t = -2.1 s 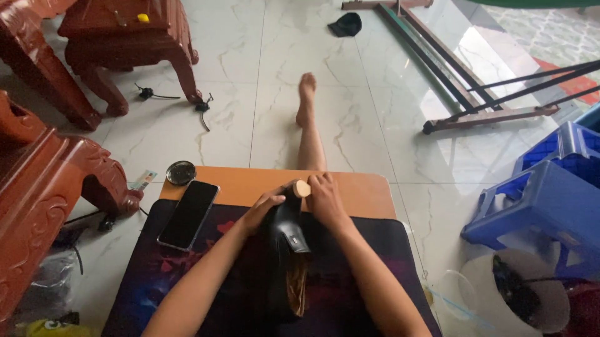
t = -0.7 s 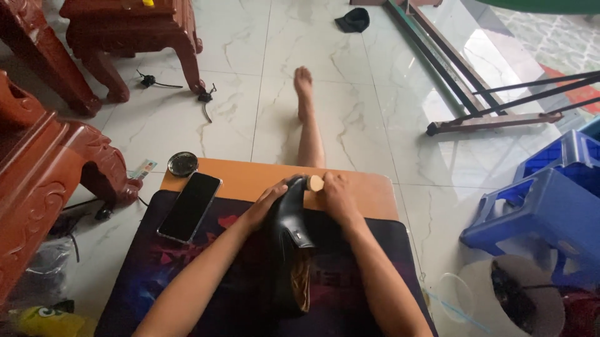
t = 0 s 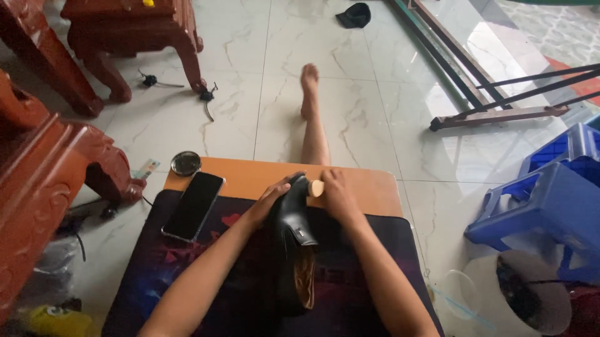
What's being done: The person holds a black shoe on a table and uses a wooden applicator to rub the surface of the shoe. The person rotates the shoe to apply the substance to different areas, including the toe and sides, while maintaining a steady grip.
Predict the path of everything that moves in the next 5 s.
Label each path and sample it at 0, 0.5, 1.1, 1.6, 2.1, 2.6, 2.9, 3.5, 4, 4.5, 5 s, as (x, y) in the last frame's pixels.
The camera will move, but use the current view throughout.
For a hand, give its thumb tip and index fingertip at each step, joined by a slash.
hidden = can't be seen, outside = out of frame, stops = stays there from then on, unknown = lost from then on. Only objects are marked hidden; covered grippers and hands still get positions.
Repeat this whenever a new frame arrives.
black leather shoe: (294, 242) (292, 239) (292, 236) (292, 235) (291, 235) (287, 239) (283, 240) (283, 246) stops
wooden applicator brush: (318, 188) (309, 187) (303, 195) (306, 192) (297, 196) (308, 186) (310, 187) (304, 196) (301, 193) (310, 185) (300, 193)
left hand: (295, 180)/(301, 170) (296, 178)/(299, 168) (290, 177)/(299, 164) (286, 184)/(297, 166) (286, 183)/(297, 162) (285, 189)/(301, 163) (285, 184)/(302, 172) (297, 181)/(304, 183) (290, 189)/(300, 185) (291, 191)/(302, 177) (289, 192)/(302, 174)
right hand: (321, 191)/(323, 182) (312, 195)/(312, 181) (310, 196)/(307, 185) (311, 193)/(313, 181) (297, 201)/(302, 185) (312, 194)/(317, 178) (317, 192)/(320, 176) (311, 197)/(310, 183) (306, 197)/(309, 184) (310, 194)/(321, 179) (302, 199)/(304, 179)

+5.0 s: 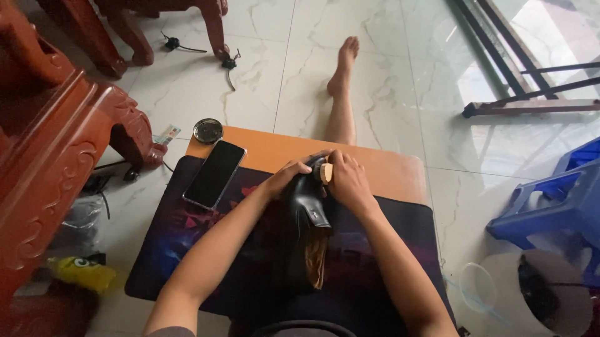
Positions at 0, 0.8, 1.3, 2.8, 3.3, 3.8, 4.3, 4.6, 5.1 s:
left hand: (323, 169)/(335, 153) (322, 170)/(332, 155) (322, 167)/(332, 151) (316, 165)/(330, 149) (325, 170)/(338, 150) (324, 159)/(331, 156) (322, 166)/(332, 154) (324, 166)/(337, 151) (330, 157)/(336, 159)
right hand: (327, 180)/(332, 160) (333, 177)/(345, 160) (328, 179)/(330, 162) (329, 187)/(334, 170) (338, 176)/(347, 158) (330, 176)/(332, 158) (340, 180)/(344, 163) (345, 180)/(348, 163) (330, 178)/(332, 161)

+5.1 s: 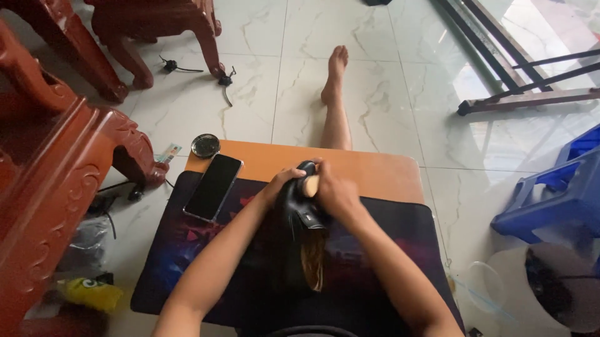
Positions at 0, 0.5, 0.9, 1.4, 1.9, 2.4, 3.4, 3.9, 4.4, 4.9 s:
wooden applicator brush: (312, 185) (325, 179) (311, 189) (321, 186) (316, 187) (323, 181) (318, 186) (314, 188) (321, 180) (321, 176)
left hand: (315, 163)/(323, 165) (314, 172)/(320, 177) (311, 166)/(314, 172) (312, 173)/(321, 168) (307, 173)/(316, 167) (311, 175)/(322, 165) (308, 180)/(317, 172) stops
right hand: (320, 183)/(321, 167) (333, 187)/(340, 170) (315, 195)/(320, 166) (330, 182)/(332, 170) (322, 179)/(323, 172) (334, 177)/(332, 166) (325, 186)/(332, 173) (318, 196)/(323, 174) (327, 183)/(329, 171) (316, 189)/(320, 189)

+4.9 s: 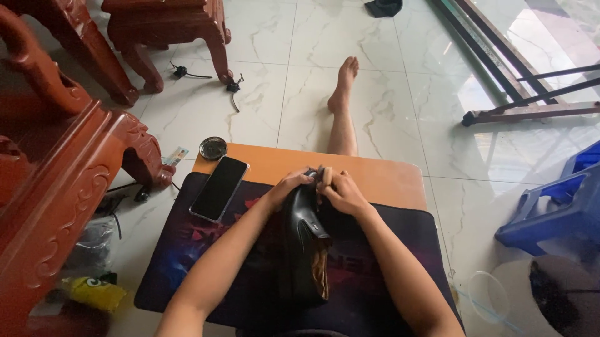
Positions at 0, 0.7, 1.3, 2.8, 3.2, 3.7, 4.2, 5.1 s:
wooden applicator brush: (326, 178) (332, 191) (324, 180) (326, 192) (326, 190) (323, 185) (320, 192) (319, 190)
left hand: (313, 180)/(321, 175) (312, 176)/(323, 172) (317, 177)/(326, 174) (314, 179)/(325, 171) (317, 177)/(326, 168) (309, 181)/(322, 168) (311, 178)/(313, 183) (311, 164)/(318, 167)
right hand: (321, 190)/(325, 191) (340, 178)/(337, 176) (338, 164)/(332, 162) (334, 175)/(328, 171) (329, 174)/(327, 173) (332, 170)/(330, 164) (327, 172)/(326, 164) (321, 168)/(326, 162)

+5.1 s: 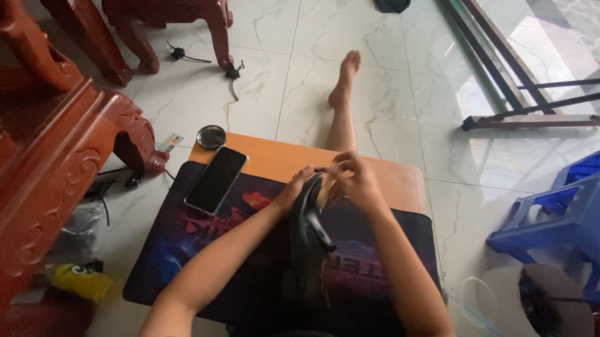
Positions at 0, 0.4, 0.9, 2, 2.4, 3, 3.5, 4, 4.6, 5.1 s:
black leather shoe: (307, 242) (311, 242) (303, 247) (271, 247) (274, 246) (285, 251) (284, 252) (284, 251) (284, 251) (280, 249)
wooden applicator brush: (326, 189) (330, 184) (321, 193) (293, 206) (291, 209) (330, 178) (327, 177) (330, 178) (317, 197) (302, 217)
left hand: (322, 162)/(326, 165) (325, 169)/(340, 175) (323, 185)/(336, 176) (296, 168)/(311, 171) (303, 164)/(316, 175) (324, 172)/(339, 197) (325, 177)/(330, 200) (321, 173)/(326, 195) (315, 163)/(326, 201) (313, 170)/(320, 169)
right hand: (331, 167)/(336, 161) (343, 161)/(346, 160) (330, 175)/(329, 165) (306, 188)/(310, 190) (297, 190)/(305, 197) (338, 168)/(334, 175) (335, 169)/(334, 181) (336, 169)/(338, 186) (319, 193)/(333, 186) (304, 193)/(309, 195)

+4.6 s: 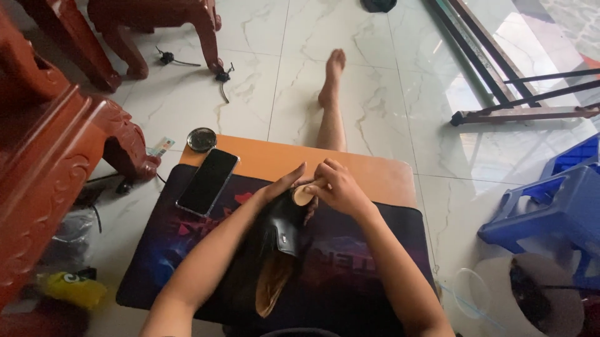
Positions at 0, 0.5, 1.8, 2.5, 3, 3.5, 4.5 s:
wooden applicator brush: (305, 194) (290, 214) (305, 189) (308, 178) (301, 186) (298, 203) (313, 198)
left hand: (302, 161)/(315, 198) (302, 168)/(309, 166) (297, 161)/(308, 204) (302, 163)/(322, 177) (310, 162)/(315, 175) (305, 164)/(319, 177) (305, 165)/(321, 176)
right hand: (306, 189)/(319, 181) (290, 189)/(295, 192) (320, 171)/(316, 162) (320, 165)/(319, 159) (310, 175)/(311, 170) (309, 188)/(306, 181) (323, 181)/(318, 174)

